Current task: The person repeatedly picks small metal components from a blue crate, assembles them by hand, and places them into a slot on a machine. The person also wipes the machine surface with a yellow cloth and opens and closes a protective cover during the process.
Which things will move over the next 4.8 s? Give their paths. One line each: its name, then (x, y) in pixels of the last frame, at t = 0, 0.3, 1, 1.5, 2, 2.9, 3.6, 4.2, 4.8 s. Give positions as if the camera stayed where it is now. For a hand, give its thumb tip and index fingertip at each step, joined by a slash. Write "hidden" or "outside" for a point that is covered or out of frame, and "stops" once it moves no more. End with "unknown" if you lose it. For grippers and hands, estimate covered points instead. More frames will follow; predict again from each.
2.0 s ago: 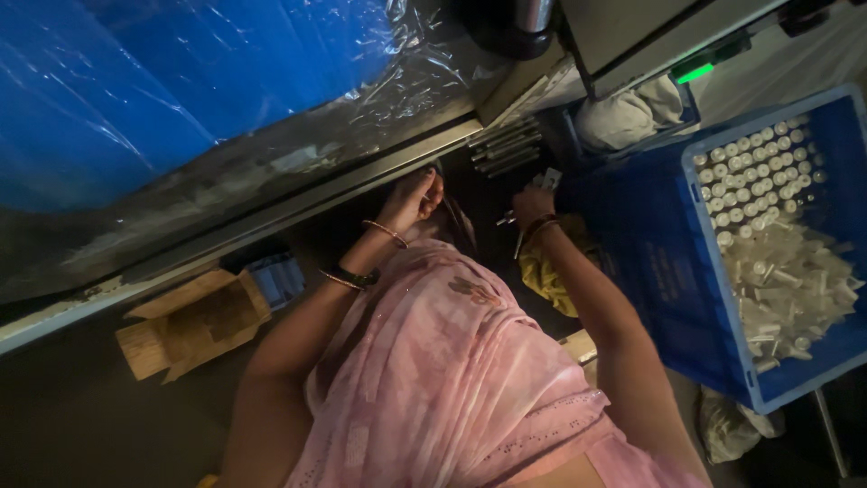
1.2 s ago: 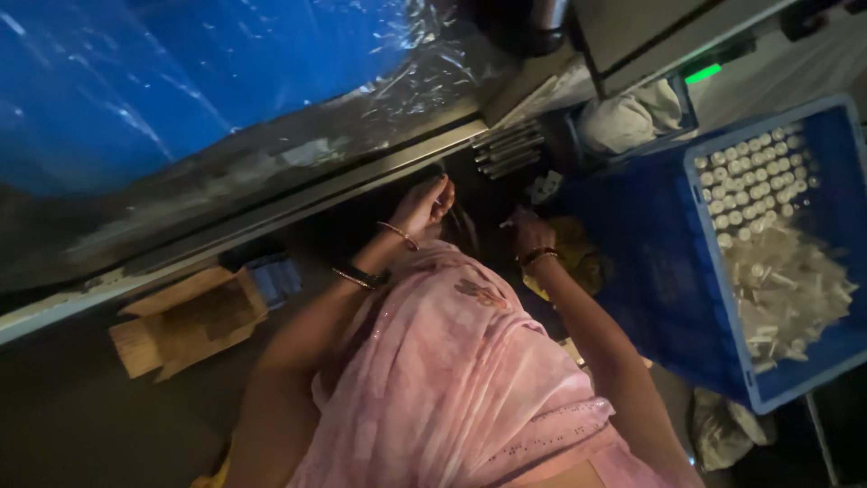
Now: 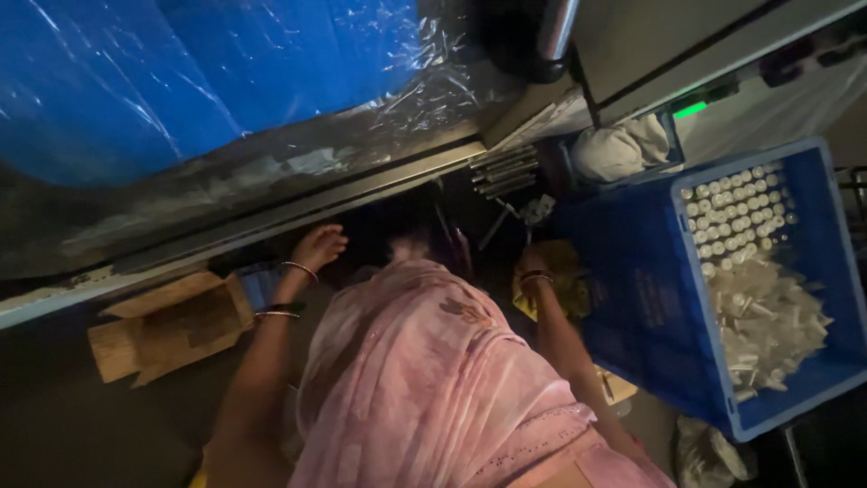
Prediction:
small cylindrical metal pin: hidden hidden hidden (519, 230) (522, 206) (529, 214) (511, 233) (486, 245) hidden
flat grey metal gauge: (538, 209) (538, 209) (531, 226) (501, 233) (485, 224) (513, 229) (498, 231) (478, 236) (543, 216)
left hand: (338, 227)/(344, 222) (338, 234)/(341, 229) (374, 223)/(381, 216) (474, 234)/(479, 206) (490, 225)/(491, 228) (500, 227)/(507, 229) (510, 256)/(511, 219) (490, 207)/(474, 227) (450, 176)/(442, 192)
right hand: (509, 259)/(527, 251) (525, 196)/(548, 191) (531, 222)/(537, 220) (507, 241)/(511, 237) (506, 230)/(513, 219) (497, 250)/(523, 212) (484, 230)/(486, 230) (484, 249)/(479, 243) (539, 220)/(547, 204)

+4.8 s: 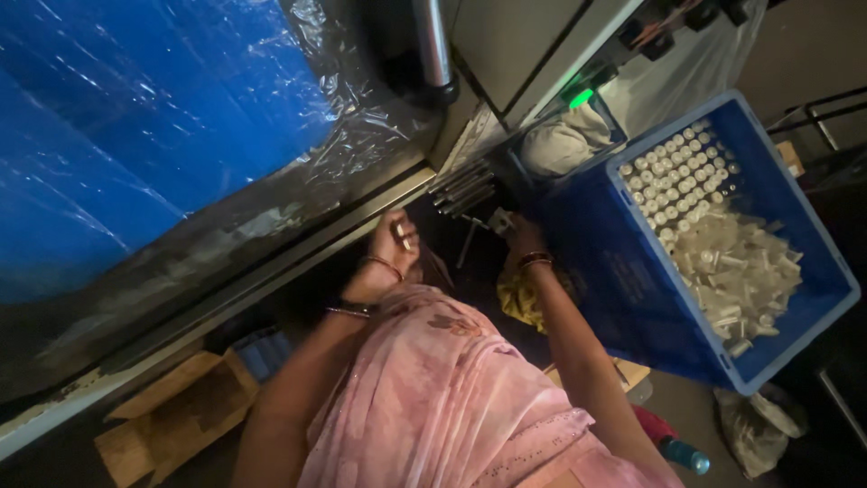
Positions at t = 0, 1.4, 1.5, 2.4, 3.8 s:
small cylindrical metal pin: hidden (486, 235) (482, 232) (482, 240) (442, 257)
notched silver snap gauge: (501, 221) (465, 246) (460, 243) (466, 237) (434, 259)
left hand: (400, 206)/(397, 223) (461, 248)/(466, 253) (461, 243)/(467, 250) (452, 232)/(463, 241) (431, 222)/(428, 241)
right hand: (499, 227)/(502, 210) (469, 237)/(463, 239) (469, 234)/(463, 236) (478, 247)/(473, 241) (445, 265)/(442, 251)

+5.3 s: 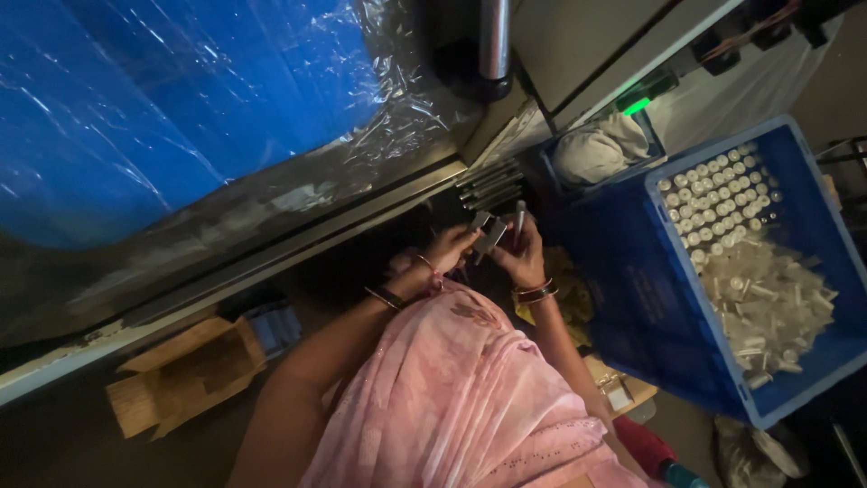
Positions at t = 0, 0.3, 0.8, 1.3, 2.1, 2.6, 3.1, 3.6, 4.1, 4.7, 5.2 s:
small cylindrical metal pin: (519, 220) (499, 225) (508, 241) (470, 248) hidden hidden (495, 203) (460, 199) (444, 210) (462, 191) (481, 211)
notched silver snap gauge: (488, 232) (489, 244) (461, 242) (468, 249) (431, 234) (430, 236) (451, 255) (429, 238) (431, 246) (444, 255) (452, 264)
dark metal gauge plate: hidden hidden hidden hidden (517, 222) (501, 213) (480, 203) (452, 207) (438, 218) (463, 210) (484, 225)
left hand: (481, 230)/(486, 237) (477, 239)/(484, 252) (455, 219)/(463, 235) (465, 222)/(466, 247) (418, 199)/(446, 208) (422, 206)/(436, 206) (460, 212)/(475, 229) (426, 196)/(441, 204) (426, 202)/(444, 205) (448, 207)/(454, 227) (462, 220)/(474, 232)
right hand: (490, 248)/(505, 225) (472, 266)/(487, 232) (487, 247)/(499, 249) (481, 252)/(479, 260) (516, 225)/(519, 223) (512, 218)/(513, 212) (475, 218)/(487, 214) (471, 213)/(467, 196) (461, 219)/(458, 206) (458, 237)/(464, 201) (460, 236)/(469, 221)

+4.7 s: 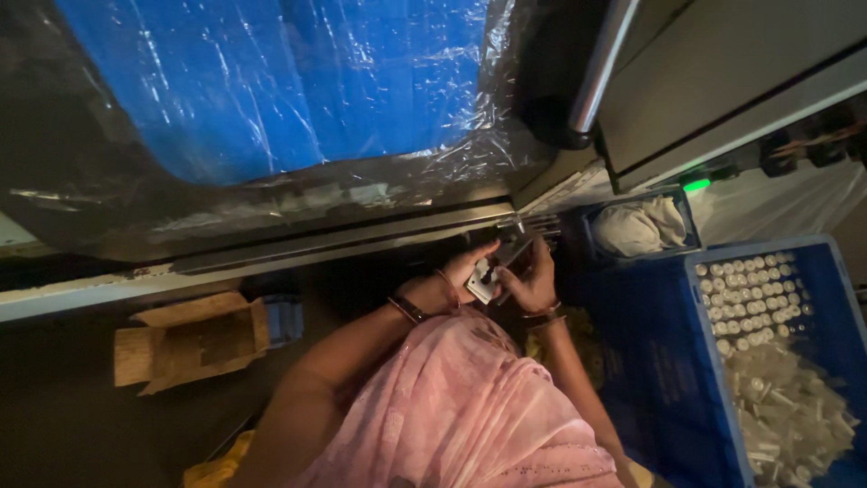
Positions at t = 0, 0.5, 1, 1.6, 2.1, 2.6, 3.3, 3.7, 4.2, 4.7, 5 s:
small cylindrical metal pin: (519, 226) (527, 251) (499, 274) (602, 300) (595, 321) (737, 333) outside outside hidden hidden hidden
notched silver snap gauge: (481, 283) (486, 294) (505, 289) (525, 284) (557, 286) stops
dark metal gauge plate: (512, 245) (527, 265) (495, 270) (530, 280) (560, 287) hidden hidden hidden hidden hidden hidden
left hand: (496, 240)/(497, 260) (506, 255)/(515, 270) (504, 247)/(499, 257) (542, 296)/(536, 297) (578, 289)/(577, 278) (745, 298)/(770, 287) (756, 354)/(821, 341) (756, 364)/(833, 349) (759, 356)/(825, 334) (755, 353)/(810, 335) (754, 348)/(804, 335)
right hand: (505, 267)/(518, 236) (503, 269)/(513, 258) (493, 280)/(490, 272) (586, 292)/(584, 310) (588, 327)/(589, 323) (711, 333)/(714, 328) outside outside (865, 349)/outside (850, 356)/(860, 340) (798, 330)/(806, 330)

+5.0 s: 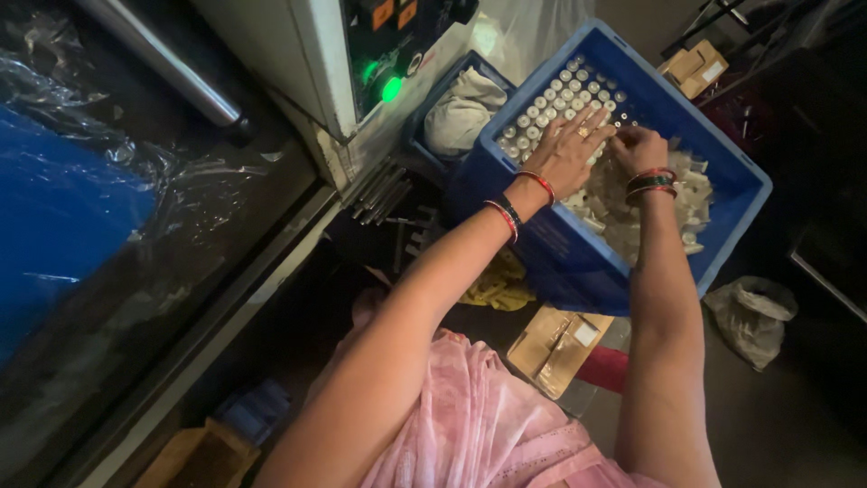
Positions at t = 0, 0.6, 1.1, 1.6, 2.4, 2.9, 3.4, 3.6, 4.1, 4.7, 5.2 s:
right hand: (602, 127)/(611, 120) (647, 99)/(659, 87) (636, 102)/(635, 95) (628, 123)/(628, 119) (654, 97)/(653, 103) (637, 127)/(638, 121) (621, 157)/(629, 150) (628, 149)/(647, 136) (637, 109)/(644, 96) (628, 116)/(626, 103) (629, 144)/(635, 131)

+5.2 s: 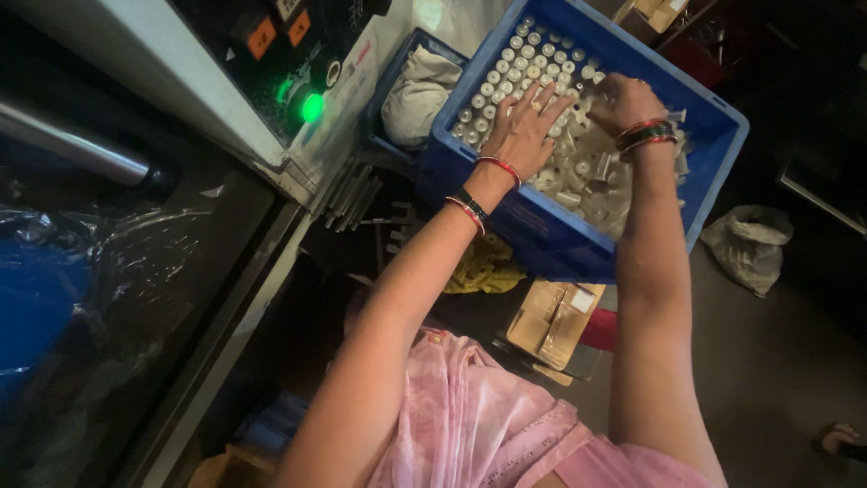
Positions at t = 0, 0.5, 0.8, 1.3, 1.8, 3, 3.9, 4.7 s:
yellow cloth: (485, 266) (485, 266) (485, 266) (485, 266) (485, 266) (485, 266) (485, 266) (444, 263)
left hand: (548, 142)/(571, 95) (549, 142)/(571, 95) (548, 143)/(571, 94) (548, 142)/(571, 94) (548, 142)/(571, 93) (505, 99)/(514, 56) (503, 156)/(487, 98) (387, 248)/(384, 241)
right hand: (590, 103)/(595, 88) (581, 78)/(588, 72) (605, 87)/(606, 83) (612, 84)/(625, 78) (617, 65)/(618, 61) (480, 152)/(474, 101) (479, 140)/(484, 85) (435, 257)/(439, 240)

